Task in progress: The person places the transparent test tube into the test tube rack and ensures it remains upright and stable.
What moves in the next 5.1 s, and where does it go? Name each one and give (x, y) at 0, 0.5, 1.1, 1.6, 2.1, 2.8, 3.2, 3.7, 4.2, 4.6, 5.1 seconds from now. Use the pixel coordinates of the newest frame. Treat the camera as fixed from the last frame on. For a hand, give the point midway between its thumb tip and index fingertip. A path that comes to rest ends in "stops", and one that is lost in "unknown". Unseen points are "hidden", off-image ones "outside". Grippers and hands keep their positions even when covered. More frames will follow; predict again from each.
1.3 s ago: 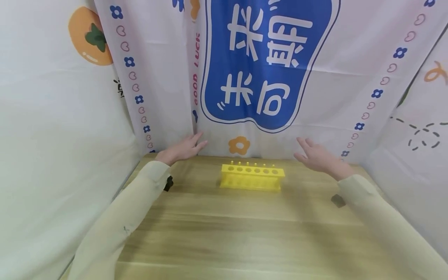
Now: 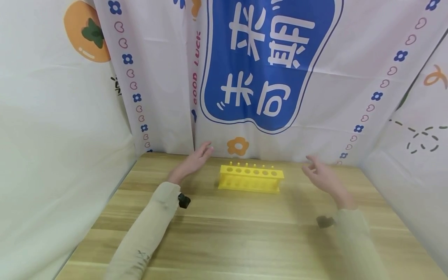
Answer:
transparent test tube: hidden hidden hidden hidden hidden hidden hidden (302, 199) (306, 197) (304, 185) (301, 170)
left hand: (206, 145) (211, 150) (215, 155) (219, 160) (220, 164) stops
right hand: (298, 160) (295, 171) (294, 180) (293, 182) (292, 184) (288, 185) (288, 187) (292, 189) (296, 182) (297, 176) (294, 165)

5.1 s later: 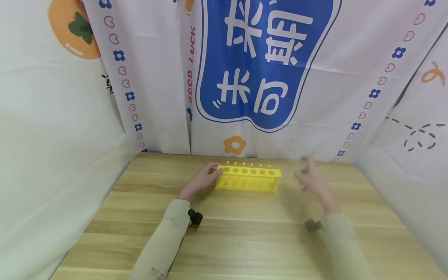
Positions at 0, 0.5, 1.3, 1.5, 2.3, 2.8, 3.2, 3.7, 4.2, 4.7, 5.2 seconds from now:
transparent test tube: (299, 170) (290, 153) (294, 147) (293, 148) (289, 146) (285, 146) (283, 147) (279, 152) (277, 156) (276, 160) (274, 163)
right hand: (291, 164) (286, 144) (293, 139) (293, 138) (290, 139) (284, 140) (280, 142) (275, 145) (274, 148) (273, 150) (271, 153)

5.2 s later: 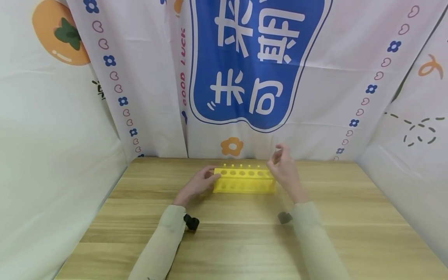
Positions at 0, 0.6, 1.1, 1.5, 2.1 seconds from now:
right hand: (268, 154) (266, 156) (265, 158) (266, 160) (265, 162)

